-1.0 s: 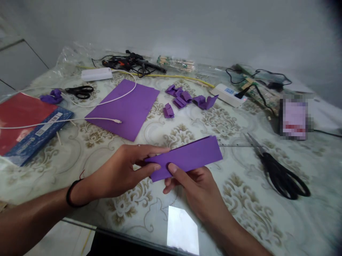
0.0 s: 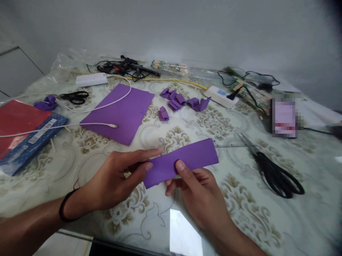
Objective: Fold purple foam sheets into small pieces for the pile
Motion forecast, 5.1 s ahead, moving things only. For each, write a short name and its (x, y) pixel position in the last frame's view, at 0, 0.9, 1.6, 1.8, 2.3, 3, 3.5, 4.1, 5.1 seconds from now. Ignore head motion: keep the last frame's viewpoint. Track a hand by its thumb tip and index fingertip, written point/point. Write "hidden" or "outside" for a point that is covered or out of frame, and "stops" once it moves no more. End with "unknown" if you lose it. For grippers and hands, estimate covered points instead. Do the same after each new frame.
folded purple foam strip: (180, 163) (172, 172) (168, 174) (167, 175) (165, 175) (164, 168) (168, 170) (169, 172) (170, 168)
left hand: (152, 165)/(165, 151) (153, 174)/(171, 158) (150, 175)/(174, 157) (148, 174)/(173, 157) (147, 176)/(174, 165) (147, 171)/(173, 157) (152, 172)/(177, 159) (152, 174)/(178, 164) (154, 177)/(174, 158)
right hand: (175, 162)/(170, 177) (169, 166)/(164, 181) (186, 157)/(177, 176) (186, 156)/(179, 171) (185, 158)/(182, 169) (161, 171)/(157, 188) (148, 186)/(152, 203) (142, 197)/(141, 206) (158, 174)/(149, 212)

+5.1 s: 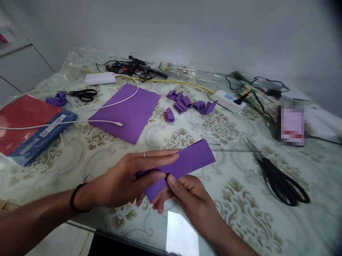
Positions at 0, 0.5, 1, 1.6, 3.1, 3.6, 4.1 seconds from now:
folded purple foam strip: (177, 167) (172, 167) (171, 172) (175, 166) (175, 170) (182, 160) (167, 195)
right hand: (165, 172)/(155, 208) (186, 164)/(170, 187) (210, 152)/(195, 151) (193, 159)/(191, 167) (186, 160)/(188, 171) (199, 154)/(195, 165) (168, 173)/(171, 192)

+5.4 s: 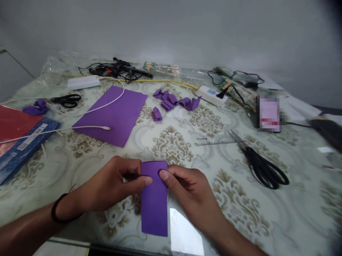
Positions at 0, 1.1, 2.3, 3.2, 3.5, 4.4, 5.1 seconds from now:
folded purple foam strip: (154, 198) (145, 202) (143, 196) (146, 178) (157, 161) (147, 172) (154, 202)
left hand: (153, 179)/(147, 190) (148, 172)/(126, 187) (151, 171)/(146, 179) (155, 181)/(151, 184) (148, 174)/(145, 174) (134, 156)/(133, 141) (145, 169)/(154, 159)
right hand: (159, 170)/(163, 191) (156, 172)/(164, 195) (156, 170)/(152, 178) (162, 162)/(158, 167) (177, 150)/(173, 154) (153, 183)/(161, 193) (154, 175)/(162, 190)

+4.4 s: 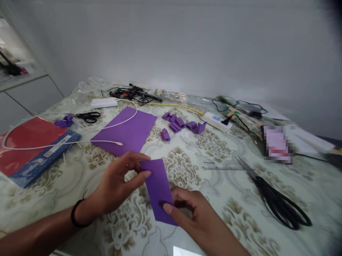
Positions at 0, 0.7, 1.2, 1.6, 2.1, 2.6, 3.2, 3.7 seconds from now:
folded purple foam strip: (159, 191) (165, 224) (170, 239) (168, 240) (154, 186) (160, 190) (156, 209) (152, 212)
left hand: (148, 174)/(149, 160) (157, 188)/(165, 178) (158, 196)/(164, 192) (159, 200)/(156, 205) (142, 162)/(138, 167) (154, 181)/(150, 180) (157, 200)/(155, 206) (158, 199)/(145, 210)
right hand: (163, 203)/(171, 216) (166, 195)/(172, 212) (163, 197)/(166, 207) (158, 206)/(166, 216) (179, 196)/(188, 206) (186, 182)/(189, 191) (162, 200)/(161, 203) (179, 196)/(181, 203)

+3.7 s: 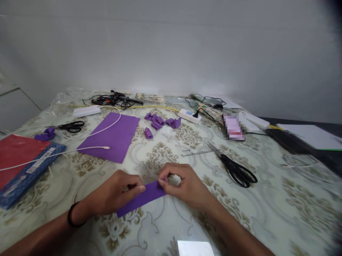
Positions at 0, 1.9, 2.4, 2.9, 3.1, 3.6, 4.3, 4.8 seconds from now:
folded purple foam strip: (141, 198) (147, 182) (143, 169) (145, 177) (144, 178) (148, 189) (144, 180) (142, 185)
left hand: (144, 186)/(135, 199) (142, 178)/(136, 188) (138, 172)/(137, 171) (141, 181)/(143, 167) (140, 182)/(143, 170) (146, 189)/(146, 176) (145, 183)/(144, 180) (146, 180)/(143, 196)

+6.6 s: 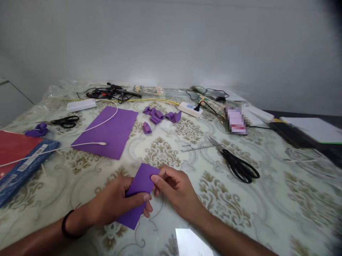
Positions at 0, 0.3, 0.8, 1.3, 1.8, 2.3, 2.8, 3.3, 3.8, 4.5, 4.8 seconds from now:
folded purple foam strip: (138, 195) (137, 194) (140, 190) (141, 186) (137, 194) (135, 197) (134, 198) (137, 209) (134, 198) (137, 186) (141, 188)
left hand: (152, 194)/(149, 209) (151, 195)/(148, 212) (153, 198)/(146, 209) (153, 204)/(147, 199) (151, 191)/(147, 201) (150, 190)/(150, 200) (150, 189)/(150, 202) (145, 207)/(150, 221) (149, 192)/(150, 207) (150, 188)/(148, 198) (145, 181)/(143, 189)
right hand: (149, 175)/(158, 188) (149, 175)/(157, 188) (153, 171)/(157, 183) (154, 168)/(159, 180) (150, 175)/(157, 187) (148, 180)/(156, 193) (148, 179)/(151, 192) (135, 203)/(138, 199) (146, 181)/(150, 188) (147, 174)/(147, 183) (148, 178)/(146, 187)

